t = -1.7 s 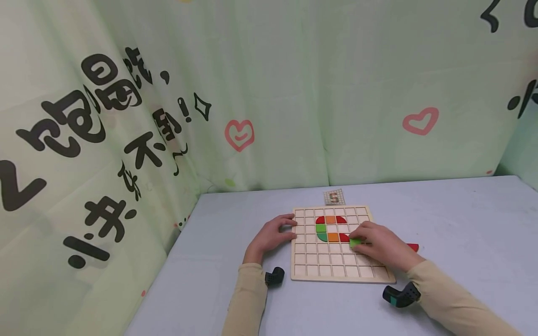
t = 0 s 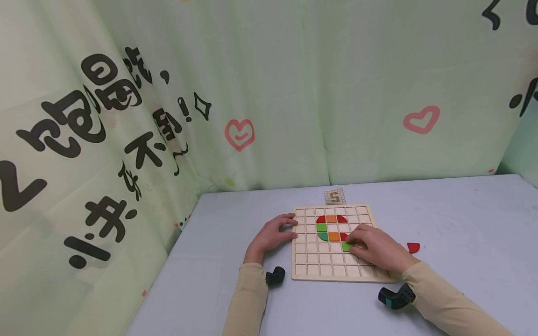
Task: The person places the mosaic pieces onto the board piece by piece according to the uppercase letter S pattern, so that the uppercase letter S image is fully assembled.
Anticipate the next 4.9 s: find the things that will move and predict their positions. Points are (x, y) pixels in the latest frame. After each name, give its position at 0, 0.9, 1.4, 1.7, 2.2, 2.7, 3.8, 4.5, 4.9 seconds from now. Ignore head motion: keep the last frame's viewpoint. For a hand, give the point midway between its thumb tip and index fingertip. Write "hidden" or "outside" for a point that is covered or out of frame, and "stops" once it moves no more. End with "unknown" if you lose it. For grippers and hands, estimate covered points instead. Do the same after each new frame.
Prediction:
red quarter-circle tile: (414, 247) (414, 247) (414, 247) (414, 247) (414, 249) (414, 248) (413, 247) (370, 253) (353, 256)
right hand: (352, 246) (390, 232) (413, 241) (417, 244) (413, 249) (415, 248) (411, 247) (369, 254) (352, 258)

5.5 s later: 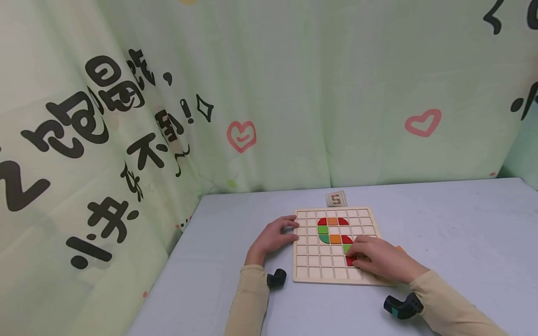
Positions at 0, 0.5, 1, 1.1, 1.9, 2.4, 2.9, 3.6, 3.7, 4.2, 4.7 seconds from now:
orange square tile: (400, 248) (400, 248) (400, 248) (400, 248) (400, 248) (400, 248) (396, 252) (397, 247) (397, 246) (397, 245) (390, 242)
right hand: (354, 260) (354, 260) (353, 260) (353, 260) (401, 232) (404, 247) (396, 252) (398, 247) (397, 247) (397, 245) (389, 242)

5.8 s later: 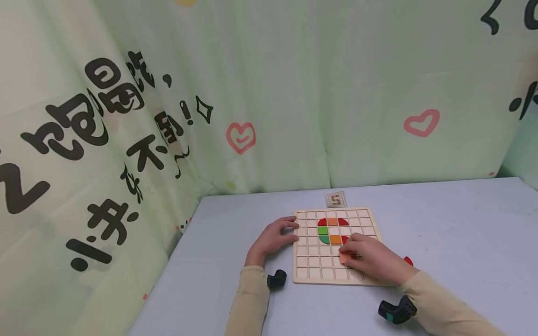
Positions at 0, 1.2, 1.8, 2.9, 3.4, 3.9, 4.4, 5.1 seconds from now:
red quarter-circle tile: (409, 261) (409, 261) (409, 261) (409, 261) (409, 261) (409, 261) (406, 263) (398, 259)
right hand: (345, 256) (339, 259) (341, 259) (339, 260) (370, 245) (411, 250) (407, 259) (401, 258)

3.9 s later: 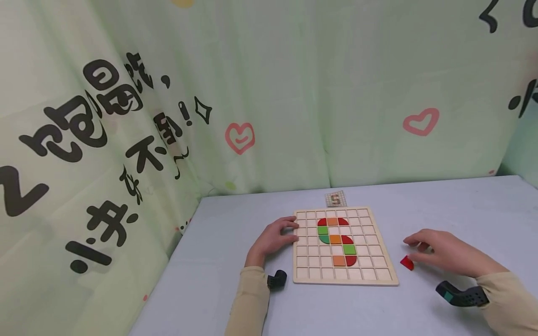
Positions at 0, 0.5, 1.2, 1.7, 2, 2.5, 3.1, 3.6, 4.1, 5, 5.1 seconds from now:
red quarter-circle tile: (408, 263) (406, 262) (398, 259) (397, 259) (396, 255) (399, 262) (400, 263) (397, 249) (363, 252) (331, 262) (329, 262)
right hand: (411, 250) (407, 258) (402, 258) (396, 260) (396, 257) (400, 262) (401, 262) (397, 251) (363, 254) (334, 262) (332, 263)

